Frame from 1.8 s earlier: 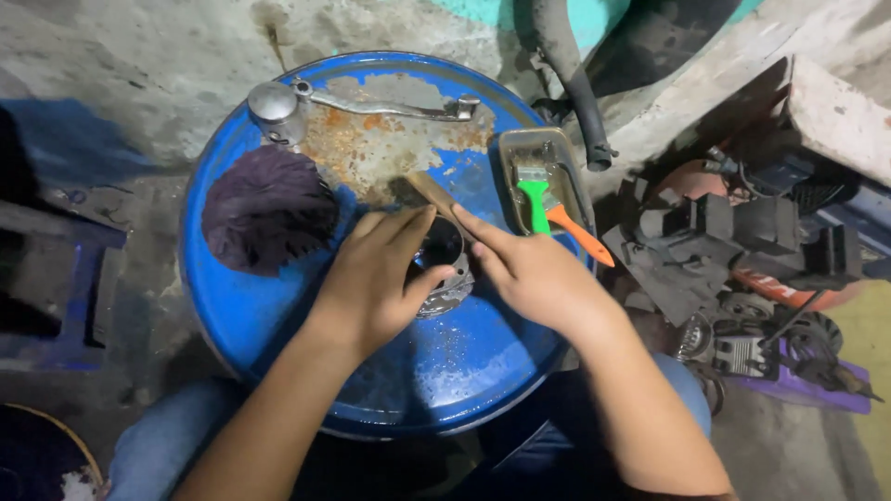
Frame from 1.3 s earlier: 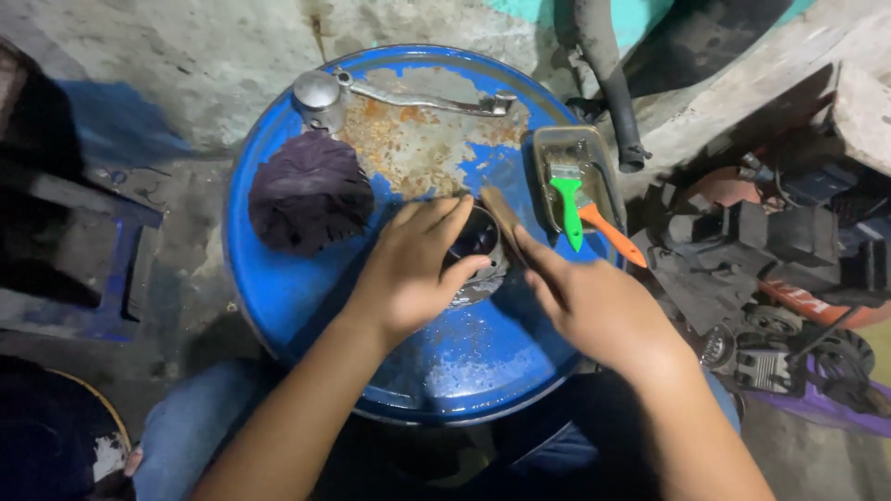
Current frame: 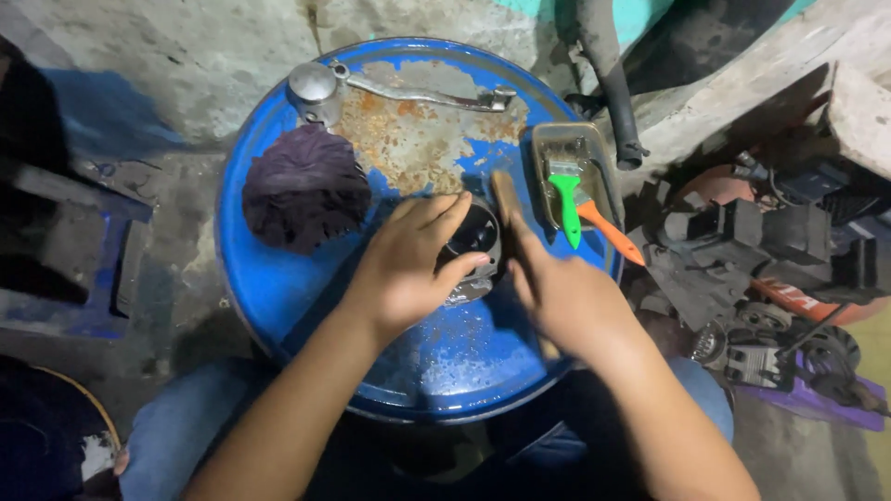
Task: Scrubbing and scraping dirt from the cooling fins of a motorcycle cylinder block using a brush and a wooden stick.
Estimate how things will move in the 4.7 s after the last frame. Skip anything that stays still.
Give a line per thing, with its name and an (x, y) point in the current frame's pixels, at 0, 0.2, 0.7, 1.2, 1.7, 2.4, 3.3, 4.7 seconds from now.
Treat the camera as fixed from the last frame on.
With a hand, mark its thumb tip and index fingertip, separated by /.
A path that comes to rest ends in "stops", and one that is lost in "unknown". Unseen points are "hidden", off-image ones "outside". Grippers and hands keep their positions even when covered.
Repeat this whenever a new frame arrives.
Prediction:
wooden-handled wire brush: (523, 262) (530, 268) (529, 267) (522, 245) (526, 253) (516, 241) (518, 291) (532, 268)
right hand: (512, 269)/(511, 215) (518, 283)/(514, 230) (521, 280)/(513, 232) (516, 259)/(502, 211) (521, 262)/(504, 213) (512, 264)/(506, 201) (502, 307)/(517, 237) (527, 286)/(514, 226)

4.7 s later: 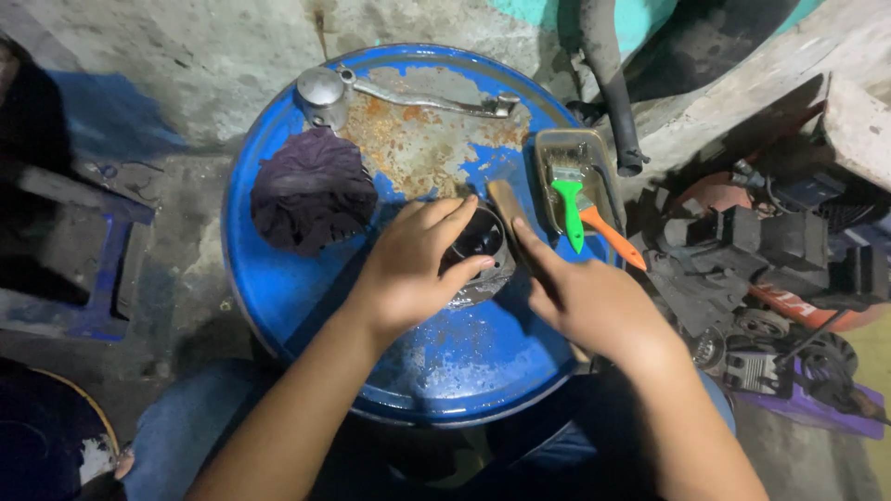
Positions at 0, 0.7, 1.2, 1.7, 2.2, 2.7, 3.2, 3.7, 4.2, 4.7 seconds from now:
wooden-handled wire brush: (537, 271) (545, 260) (593, 238) (552, 265) (543, 252) (550, 245) (531, 256) (553, 240) (554, 244) (530, 254)
right hand: (533, 290)/(520, 230) (525, 262)/(520, 212) (576, 252)/(573, 211) (515, 254)/(527, 220) (527, 240)/(540, 209) (540, 237)/(554, 205) (515, 247)/(528, 221) (544, 230)/(556, 201) (550, 233)/(565, 210) (519, 248)/(531, 232)

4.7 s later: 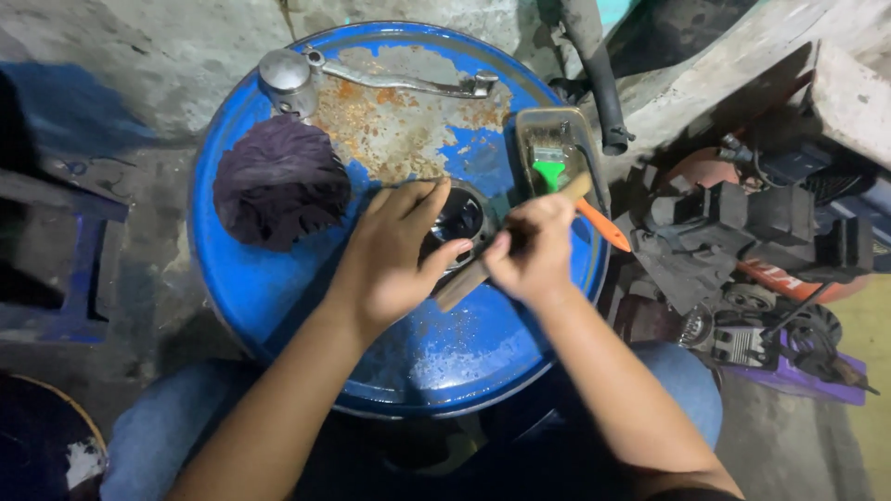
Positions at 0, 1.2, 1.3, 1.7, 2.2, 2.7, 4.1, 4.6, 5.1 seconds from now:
wooden-handled wire brush: (512, 241) (532, 229) (503, 253) (522, 243) (516, 253) (509, 253) (535, 232) stops
left hand: (466, 241)/(447, 182) (466, 236)/(435, 242) (468, 238)/(436, 243) (469, 235)/(434, 243) stops
right hand: (500, 234)/(512, 218) (531, 214)/(544, 200) (484, 242)/(502, 230) (504, 235)/(523, 227) (495, 242)/(516, 234) (491, 238)/(509, 227) (535, 216)/(548, 211) (520, 221)/(532, 216) (523, 218)/(534, 213)

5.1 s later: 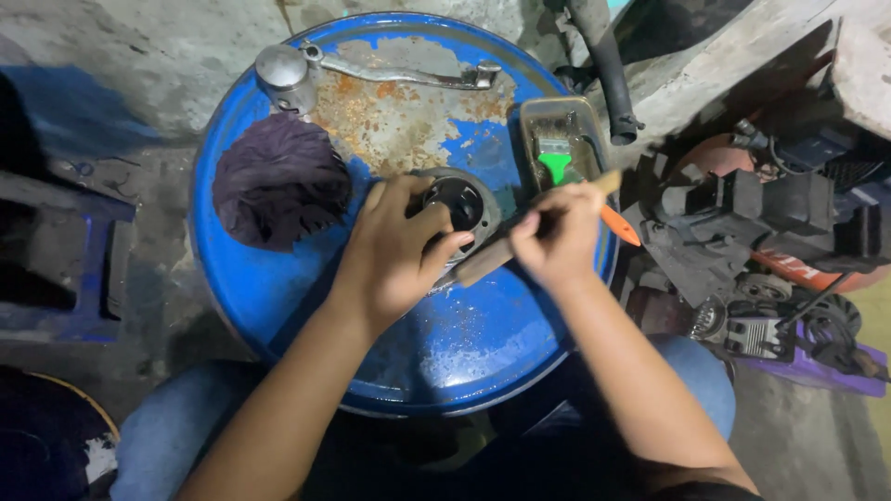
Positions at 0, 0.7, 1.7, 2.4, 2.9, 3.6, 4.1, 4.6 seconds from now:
wooden-handled wire brush: (537, 228) (529, 238) (550, 222) (510, 242) (514, 241) (547, 226) (500, 252) (497, 249)
right hand: (528, 213)/(538, 208) (517, 220)/(533, 219) (540, 207)/(557, 203) (492, 228)/(504, 209) (496, 226)/(506, 206) (537, 206)/(558, 184) (471, 253)/(493, 249) (470, 244)/(493, 239)

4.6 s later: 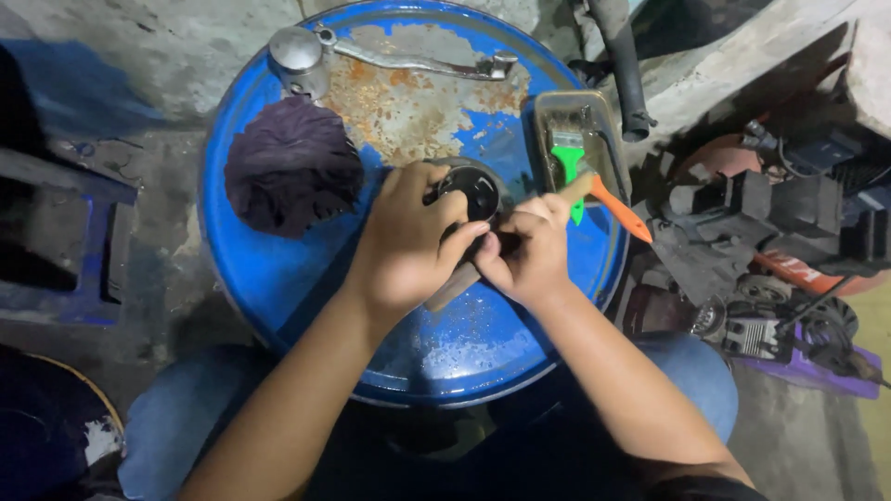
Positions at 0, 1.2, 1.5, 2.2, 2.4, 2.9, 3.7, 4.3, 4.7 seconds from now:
wooden-handled wire brush: (510, 242) (552, 212) (518, 236) (550, 222) (501, 251) (606, 206) (445, 186) (383, 158) (366, 174)
green-handled paintbrush: (569, 167) (569, 167) (569, 167) (569, 167) (569, 167) (569, 167) (569, 167) (571, 162) (597, 142)
left hand: (484, 224)/(446, 226) (483, 226)/(449, 228) (482, 229)/(449, 224) (486, 229)/(450, 224) (467, 228)/(453, 218) (459, 242)/(455, 185) (471, 264)/(467, 260) (366, 233)/(397, 234) (375, 263)/(370, 267)
right hand: (483, 237)/(506, 232) (553, 192)/(564, 194) (503, 219)/(516, 221) (545, 200)/(558, 205) (469, 250)/(482, 250) (610, 159)/(630, 160) (524, 180)/(528, 130) (567, 211)/(572, 183) (583, 142)/(585, 130)

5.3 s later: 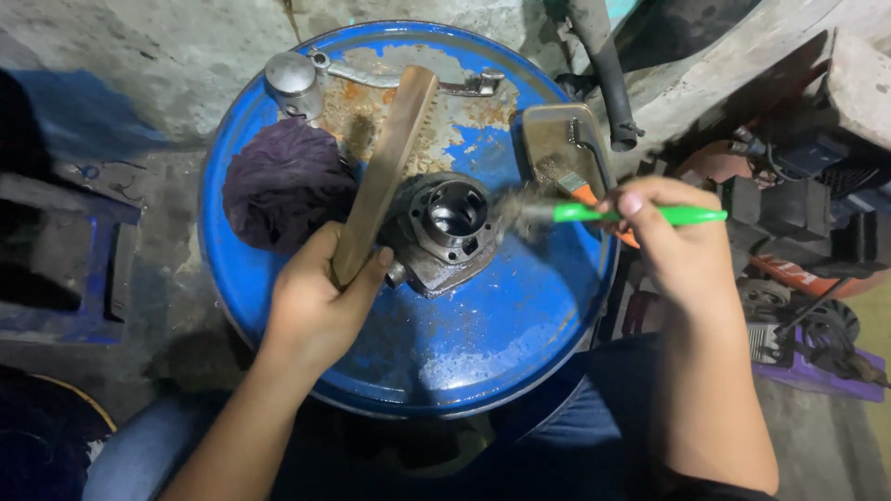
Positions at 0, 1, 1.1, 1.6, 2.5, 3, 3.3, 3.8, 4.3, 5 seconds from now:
wooden-handled wire brush: (383, 175) (401, 183) (403, 184) (410, 186) (389, 171) (385, 165) (390, 170) stops
green-handled paintbrush: (607, 213) (571, 257) (562, 256) (502, 306) (457, 301) (466, 303) (447, 300) (456, 329) (456, 334) (461, 324)
left hand: (384, 254)/(367, 265) (390, 254)/(376, 267) (392, 256)/(376, 267) (400, 252)/(381, 270) (384, 245)/(363, 259) stops
right hand: (622, 195)/(609, 211) (565, 246)/(558, 257) (558, 246)/(554, 257) (496, 306)/(497, 315) (449, 309)/(447, 306) (458, 307)/(458, 308) (434, 304)/(430, 299) (446, 341)/(462, 340) (450, 349)/(474, 353) (451, 343)/(476, 345)

